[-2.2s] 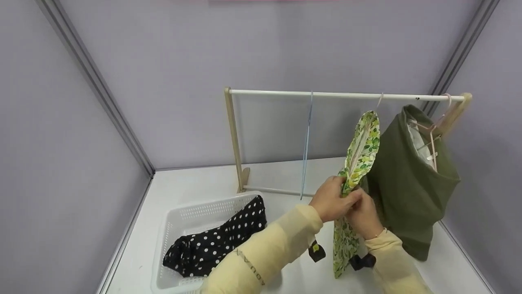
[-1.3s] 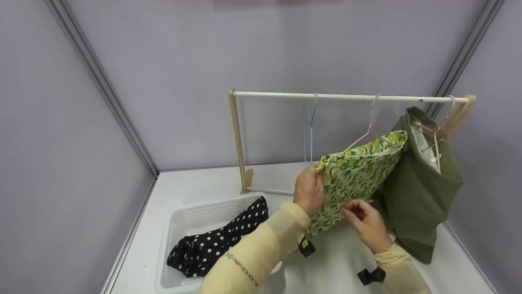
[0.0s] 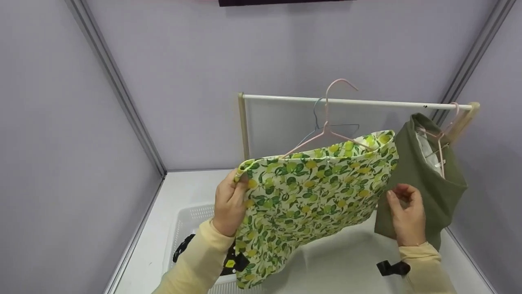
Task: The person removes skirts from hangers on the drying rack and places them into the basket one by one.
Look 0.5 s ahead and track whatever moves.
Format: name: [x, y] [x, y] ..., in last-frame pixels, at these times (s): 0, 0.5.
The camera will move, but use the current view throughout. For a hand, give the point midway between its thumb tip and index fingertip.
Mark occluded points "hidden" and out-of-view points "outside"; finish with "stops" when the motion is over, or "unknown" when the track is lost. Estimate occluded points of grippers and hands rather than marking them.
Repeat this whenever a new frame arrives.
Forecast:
right hand: [391, 188] [390, 152]

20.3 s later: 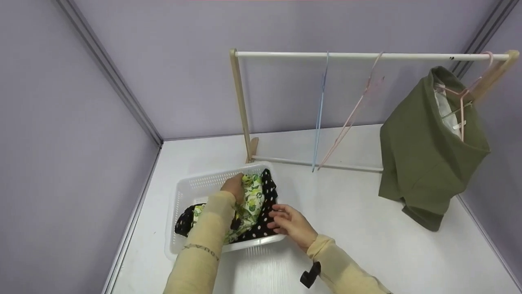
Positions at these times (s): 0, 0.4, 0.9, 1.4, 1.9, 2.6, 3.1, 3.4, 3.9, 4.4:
lemon-print skirt: [249, 204] [247, 205] [245, 211] [228, 217] stops
olive green skirt: [428, 155] [428, 155] [428, 155] [428, 155] [428, 155] [428, 155] [422, 142] [418, 141] [413, 141] [414, 140]
pink wire hanger: [462, 97] [462, 97] [462, 97] [462, 97] [462, 97] [462, 97] [462, 97] [462, 97] [445, 82] [452, 79]
left hand: [241, 186] [236, 188] [235, 191] [254, 249] stops
right hand: [271, 212] [270, 216] [271, 217] [272, 219] [276, 222] [402, 172] [464, 149] [486, 145] [451, 146] [434, 151]

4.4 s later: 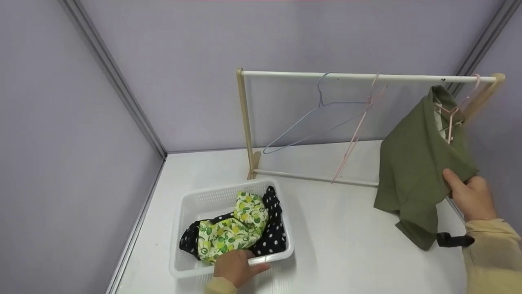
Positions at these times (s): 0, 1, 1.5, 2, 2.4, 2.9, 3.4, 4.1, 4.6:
olive green skirt: [420, 167] [418, 170] [413, 170] [416, 167] [415, 187] [409, 185] [386, 195] [350, 207] [318, 207]
pink wire hanger: [452, 114] [451, 117] [443, 115] [446, 110] [433, 125] [432, 129] [389, 134] [328, 148] [309, 151]
right hand: [446, 179] [439, 179] [436, 181] [446, 181] [457, 186] [452, 191] [439, 200] [407, 204] [401, 197]

